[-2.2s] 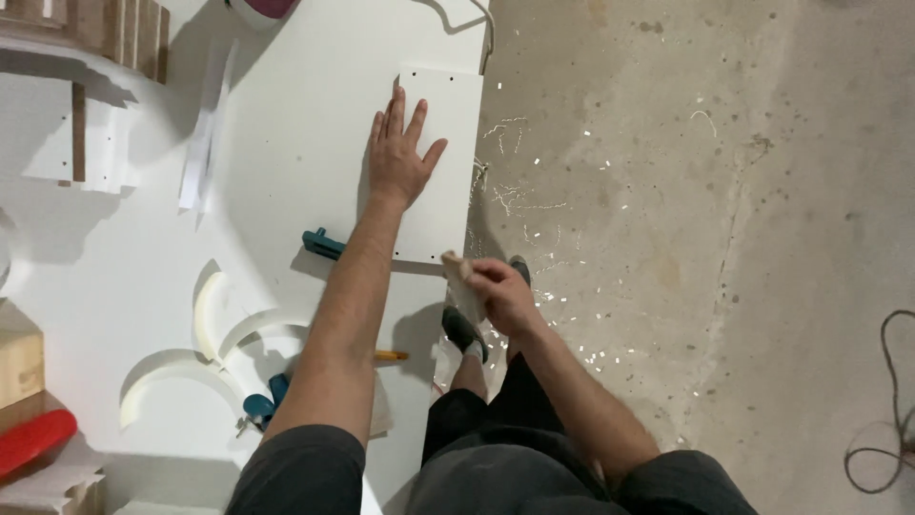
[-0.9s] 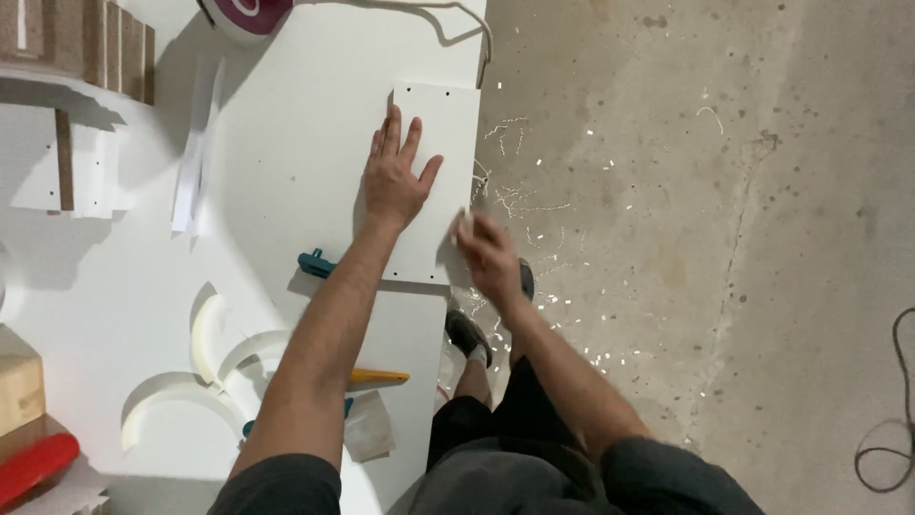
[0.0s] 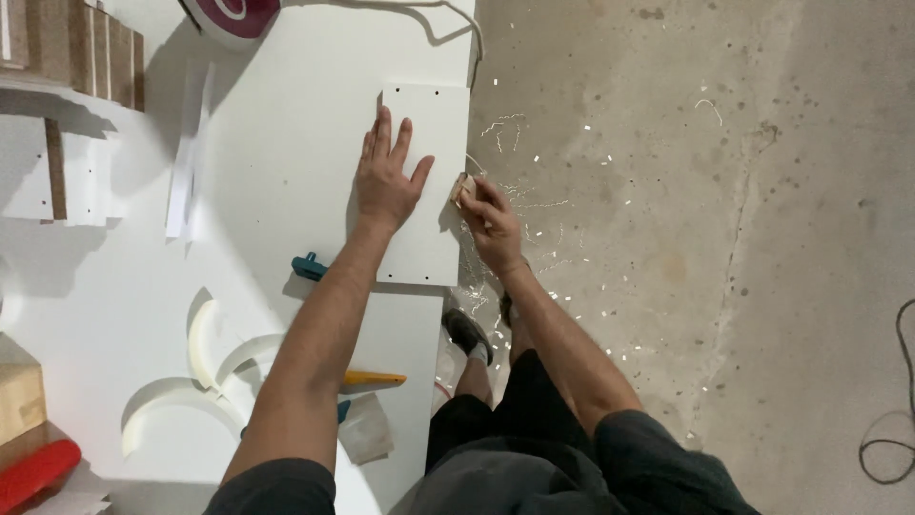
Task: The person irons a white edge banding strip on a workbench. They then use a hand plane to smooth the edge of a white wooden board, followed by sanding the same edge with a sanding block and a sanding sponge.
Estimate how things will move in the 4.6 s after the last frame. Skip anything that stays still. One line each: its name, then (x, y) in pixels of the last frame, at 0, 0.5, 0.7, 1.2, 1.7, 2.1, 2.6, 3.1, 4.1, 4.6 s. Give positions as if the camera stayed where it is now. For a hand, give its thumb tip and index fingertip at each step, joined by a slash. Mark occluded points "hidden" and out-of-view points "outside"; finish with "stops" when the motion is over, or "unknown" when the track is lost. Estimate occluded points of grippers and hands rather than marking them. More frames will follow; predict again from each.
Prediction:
wooden sanding block: (462, 193) (460, 277) (461, 188) (477, 129) (474, 152) (466, 113) (480, 92) (469, 141) (460, 250) (454, 261)
right hand: (462, 208)/(462, 196) (460, 289)/(454, 278) (456, 200)/(449, 193) (470, 144)/(472, 129) (468, 166)/(467, 153) (460, 125)/(456, 118) (477, 107)/(479, 93) (466, 158)/(462, 143) (463, 267)/(458, 257) (447, 274)/(441, 266)

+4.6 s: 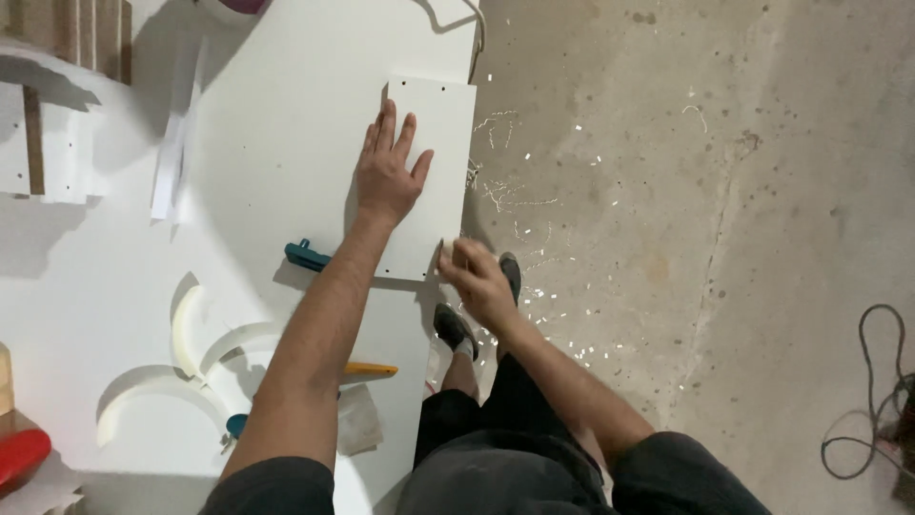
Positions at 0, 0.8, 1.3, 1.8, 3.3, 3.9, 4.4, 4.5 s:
wooden sanding block: (449, 257) (459, 105) (461, 79) (448, 161) (387, 375) stops
right hand: (442, 270)/(437, 262) (450, 129)/(443, 118) (458, 93)/(453, 82) (445, 173)/(438, 159) (457, 230)/(429, 228) (441, 279)/(454, 283) (449, 169)/(465, 180) (464, 133)/(470, 152)

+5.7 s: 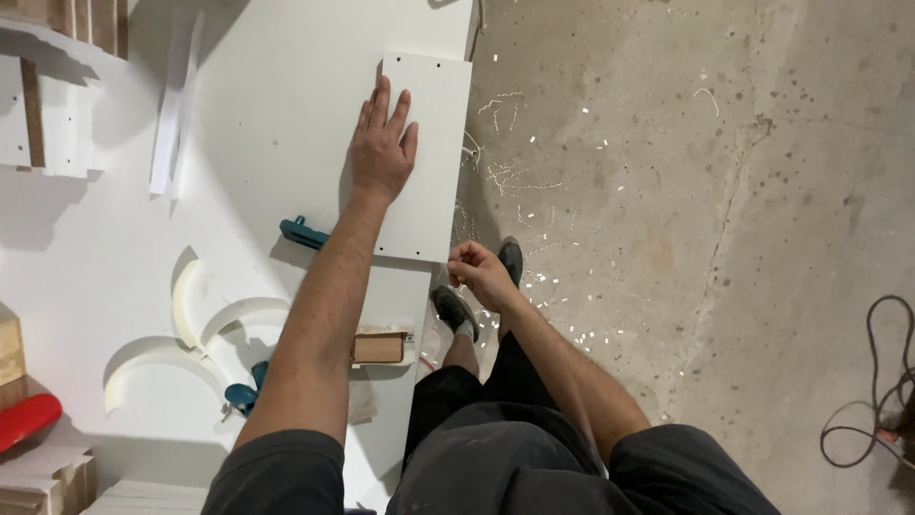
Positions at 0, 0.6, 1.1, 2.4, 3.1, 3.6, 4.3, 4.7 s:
white rectangular board with drilled holes: (417, 157) (417, 157) (417, 157) (450, 166) (469, 174) (429, 157) stops
wooden sanding block: (382, 346) (382, 346) (382, 346) (382, 346) (382, 346) (382, 346) (374, 340) (481, 263)
left hand: (414, 124)/(406, 91) (415, 123)/(408, 91) (416, 124)/(407, 91) (446, 148)/(384, 98) (420, 176)/(423, 157) (432, 151)/(403, 113) stops
right hand: (449, 266)/(453, 261) (447, 254)/(455, 259) (448, 210)/(456, 219) (475, 229)/(481, 207) (494, 168)/(496, 154) (454, 154)/(460, 137) (364, 354)/(357, 333) (489, 244)/(486, 237)

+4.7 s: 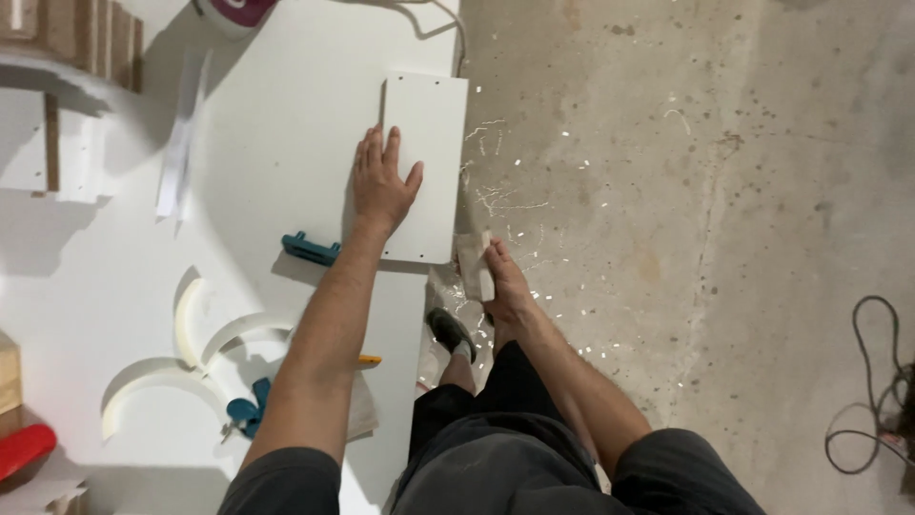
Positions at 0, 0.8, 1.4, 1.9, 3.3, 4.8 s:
wooden sanding block: (475, 266) (458, 251) (462, 197) (462, 180) (460, 132) (451, 196)
right hand: (482, 248)/(478, 241) (452, 262)/(460, 249) (464, 216)/(463, 198) (464, 192)/(470, 171) (465, 149)/(459, 135) (450, 209)/(445, 200)

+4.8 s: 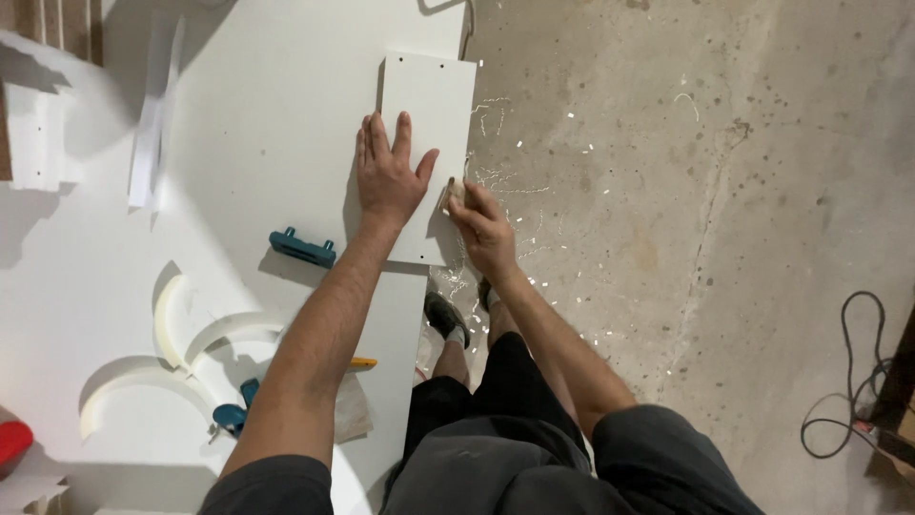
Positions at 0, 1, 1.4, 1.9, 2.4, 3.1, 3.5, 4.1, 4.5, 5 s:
wooden sanding block: (455, 197) (392, 310) (402, 309) stops
yellow scraper: (360, 362) (360, 362) (395, 344) (439, 323) (446, 306) (456, 248) (467, 187) (477, 120) (536, 116) (373, 356)
left hand: (439, 151)/(405, 116) (421, 148)/(406, 118) (421, 149)/(406, 118) stops
right hand: (454, 212)/(449, 203) (386, 325)/(380, 317) (345, 368)/(341, 366) (437, 333)/(435, 331) (444, 297)/(439, 296) (456, 232)/(450, 236) (467, 170)/(459, 173) (477, 100)/(472, 104) (545, 104)/(533, 100) (373, 367)/(368, 340)

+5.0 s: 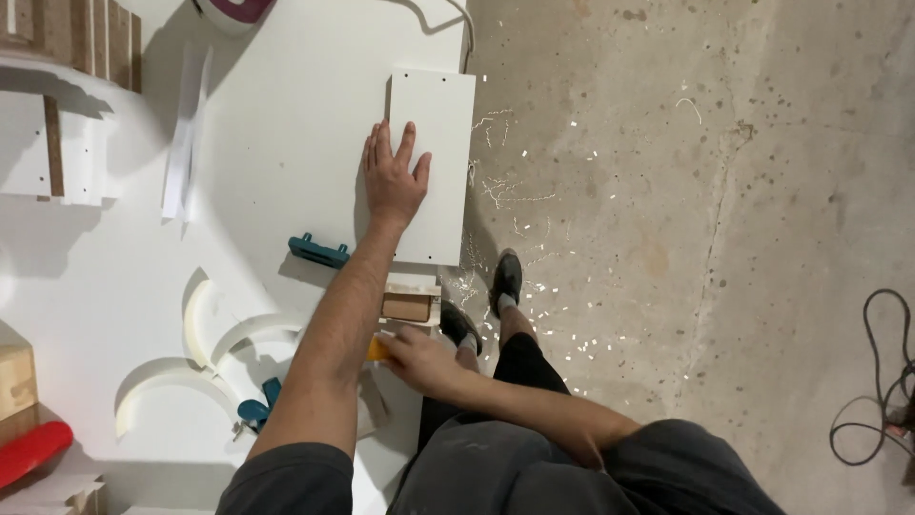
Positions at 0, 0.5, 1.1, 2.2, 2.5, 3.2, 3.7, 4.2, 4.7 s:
wooden sanding block: (412, 305) (412, 295) (462, 275) (464, 221) (462, 177) (475, 124) (471, 107) (461, 76) (459, 65)
right hand: (383, 362)/(378, 336) (389, 336)/(379, 308) (472, 266)/(471, 258) (463, 236)/(460, 227) (469, 195)/(468, 177) (472, 140)/(471, 125) (463, 117)/(465, 101) (456, 90)/(452, 81) (464, 98)/(459, 79)

